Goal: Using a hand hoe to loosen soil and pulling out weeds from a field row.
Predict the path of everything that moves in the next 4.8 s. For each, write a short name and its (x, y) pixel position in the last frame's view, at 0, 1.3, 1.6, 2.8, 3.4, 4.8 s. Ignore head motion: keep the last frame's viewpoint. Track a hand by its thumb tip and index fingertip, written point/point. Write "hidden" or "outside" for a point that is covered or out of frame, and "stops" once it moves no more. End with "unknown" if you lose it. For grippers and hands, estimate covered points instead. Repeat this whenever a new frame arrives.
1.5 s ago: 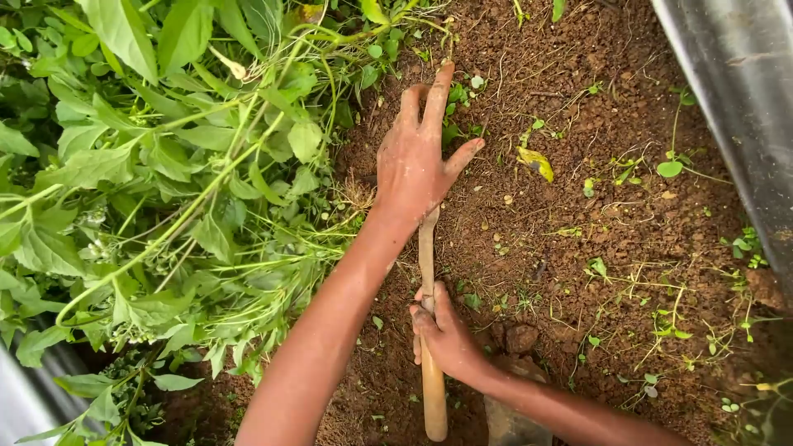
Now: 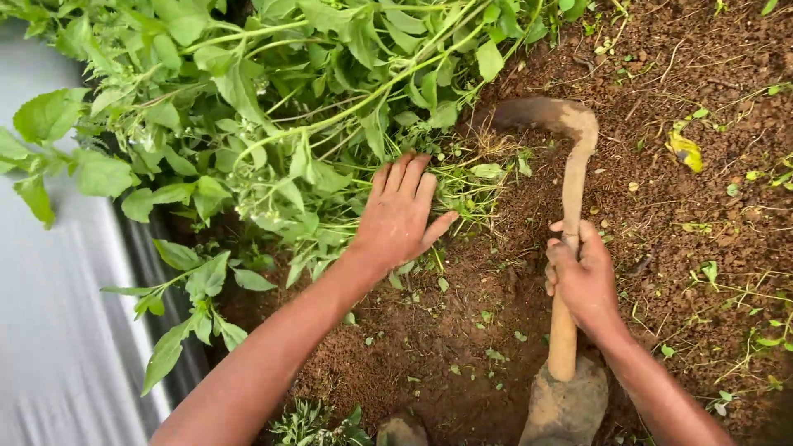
curved hand hoe with wooden handle: (572, 211) (579, 195) (532, 237) (637, 206) (529, 253) (586, 230)
bunch of leafy weeds with roots: (428, 192) (416, 211) (418, 212) (415, 214) (417, 216) (413, 235)
left hand: (453, 216)/(429, 189) (384, 229)/(432, 194) (389, 228)/(434, 199) (390, 228)/(432, 201) (399, 236)/(429, 208) (390, 255)/(428, 234)
right hand: (556, 247)/(555, 230) (552, 220)/(552, 212) (531, 260)/(528, 246) (599, 220)/(584, 230) (516, 272)/(513, 270) (548, 257)/(546, 244)

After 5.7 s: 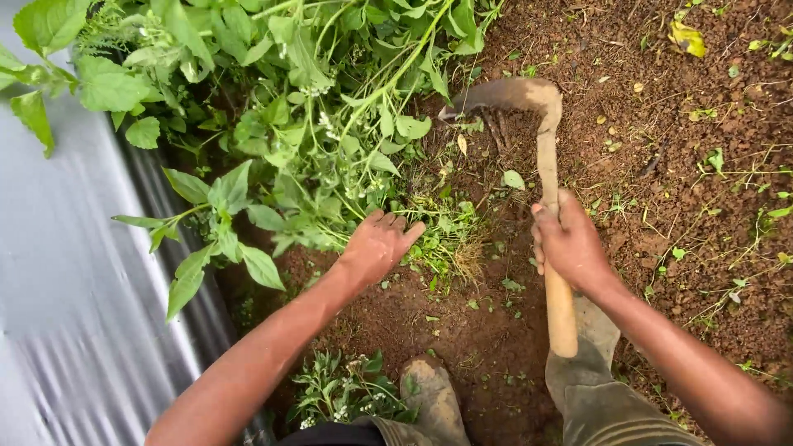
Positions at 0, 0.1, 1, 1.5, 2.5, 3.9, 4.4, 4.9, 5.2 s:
curved hand hoe with wooden handle: (549, 188) (585, 154) (568, 187) (567, 173) (567, 163) (536, 187) (520, 201) (547, 155) (537, 165)
bunch of leafy weeds with roots: (403, 235) (396, 233) (399, 270) (389, 282) (406, 280) (406, 280) (411, 283) (407, 281) (405, 274)
left hand: (382, 254)/(413, 237) (380, 258)/(397, 243) (434, 282)/(431, 209) (411, 305)/(387, 256) (378, 215)/(402, 170) (398, 224)/(422, 212) (408, 236)/(429, 219) (427, 242)/(415, 203) (439, 210)/(402, 157)
right hand: (543, 211)/(538, 207) (571, 182)/(564, 176) (564, 214)/(563, 217) (560, 195)/(559, 201) (559, 187)/(558, 188) (536, 211)/(544, 212) (525, 222)/(521, 216) (540, 176)/(545, 171) (535, 189)/(537, 188)

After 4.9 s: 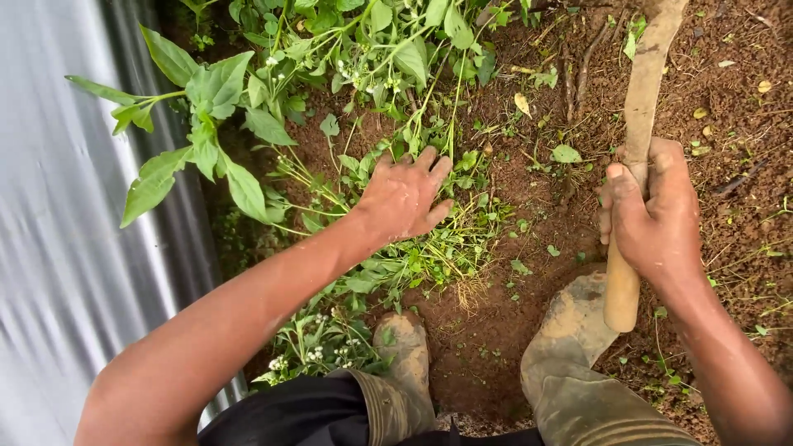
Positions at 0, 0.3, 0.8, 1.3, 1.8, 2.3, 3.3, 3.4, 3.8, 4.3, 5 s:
curved hand hoe with wooden handle: (637, 142) (614, 150) (570, 182) (579, 207) (575, 239) (593, 236) (589, 167) (576, 155) (577, 159) (572, 154) (577, 253)
bunch of leafy weeds with roots: (421, 242) (423, 235) (423, 235) (423, 235) (420, 245) (423, 246) (397, 268) stops
left hand: (455, 205)/(451, 156) (487, 174)/(461, 97) (402, 132)/(403, 116) (448, 175)/(461, 125) (452, 224)/(451, 188) (452, 222)/(444, 183) (419, 192)/(380, 159) (440, 172)/(386, 136) (365, 188)/(406, 158) (419, 190)/(413, 179) (364, 243)/(380, 231)
right hand: (618, 166)/(625, 161) (600, 178)/(603, 178) (565, 200)/(564, 202) (576, 228)/(579, 223) (572, 261)/(572, 227) (590, 256)/(590, 249) (584, 197)/(586, 192) (572, 188)/(569, 177) (569, 189)/(569, 182) (564, 189)/(568, 187) (583, 282)/(581, 275)

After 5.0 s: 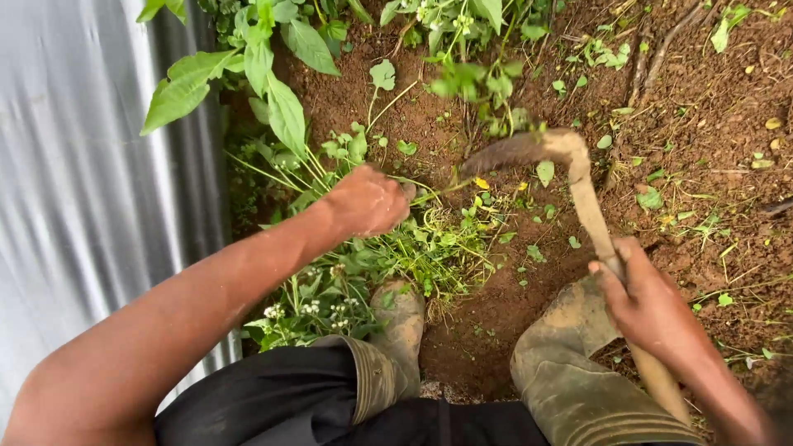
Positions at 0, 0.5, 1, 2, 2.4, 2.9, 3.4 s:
curved hand hoe with wooden handle: (602, 245) (657, 141) (562, 242) (676, 188) (699, 175) outside outside
bunch of leafy weeds with roots: (411, 245) (411, 245) (412, 237) (399, 229) (441, 162) (442, 162) (442, 154)
left hand: (380, 198)/(398, 189) (391, 180)/(380, 113) (495, 206)/(490, 125) (411, 244)/(428, 204) (475, 211)/(523, 120) (469, 212)/(527, 132) (452, 180)/(474, 106)
right hand: (602, 276)/(600, 269) (639, 171)/(643, 163) (554, 261)/(560, 226) (658, 210)/(669, 217) (678, 194)/(689, 198) (791, 198)/(771, 170) outside

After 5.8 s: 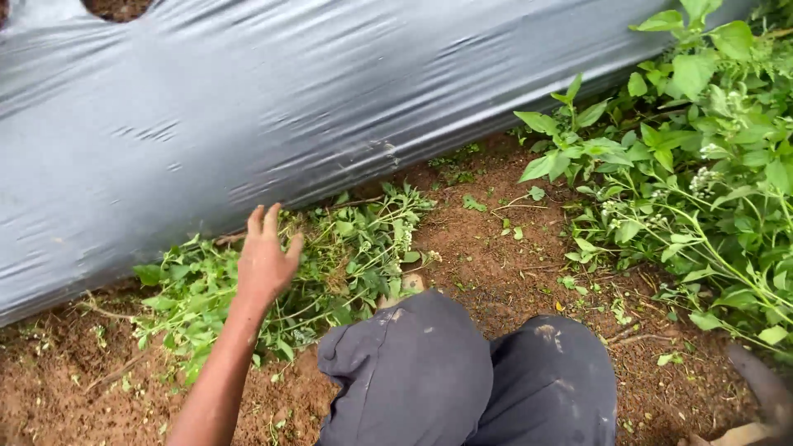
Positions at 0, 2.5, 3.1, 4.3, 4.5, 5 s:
curved hand hoe with wooden handle: (751, 431) outside outside outside outside outside
long-stemmed weed with pale roots: hidden hidden outside outside outside (782, 376)
left hand: (302, 241)/(278, 206) (723, 260)/(734, 246) outside outside outside (778, 384)/(757, 376)
right hand: (698, 419)/(693, 426) outside outside outside outside outside

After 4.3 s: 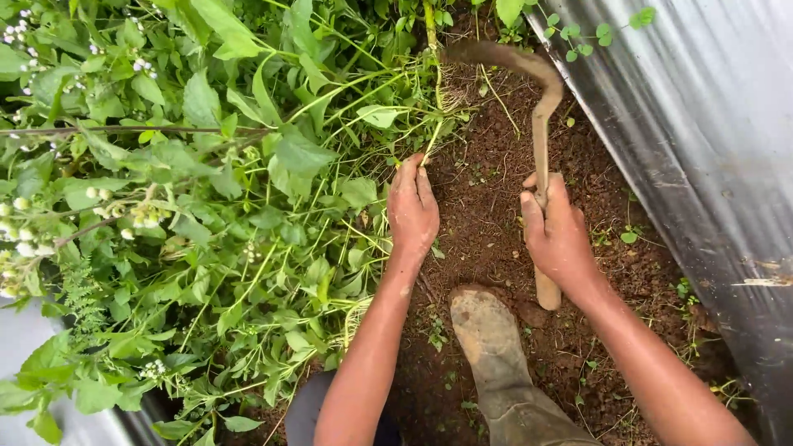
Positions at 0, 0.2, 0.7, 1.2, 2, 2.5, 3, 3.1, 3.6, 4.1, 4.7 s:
curved hand hoe with wooden handle: (541, 171) (535, 191) (519, 186) (572, 174) (567, 189) (601, 174) (553, 183) (560, 197) (567, 205) (561, 239) (543, 198)
long-stemmed weed with pale roots: (424, 159) (419, 160) (419, 189) (405, 248) (433, 239) stops
small tuft of thin green weeds: hidden hidden (403, 134) (403, 134) (403, 134) (422, 135) (425, 141) (425, 144) (424, 143) (422, 142) (428, 152)
left hand: (421, 175)/(422, 158) (415, 176)/(416, 157) (428, 189)/(427, 190) (415, 253)/(421, 237) (487, 160)/(473, 120) (426, 154)/(428, 142) (425, 164)/(425, 158) (424, 163)/(421, 159) (422, 159)/(420, 152) (416, 141)/(408, 139) (428, 166)/(421, 165)
right hand: (528, 203)/(522, 188) (529, 219)/(523, 211) (511, 210)/(510, 211) (557, 207)/(553, 204) (555, 217)/(549, 202) (572, 214)/(575, 191) (539, 217)/(539, 205) (551, 226)/(549, 215) (558, 240)/(558, 224) (552, 277)/(550, 259) (537, 227)/(531, 211)

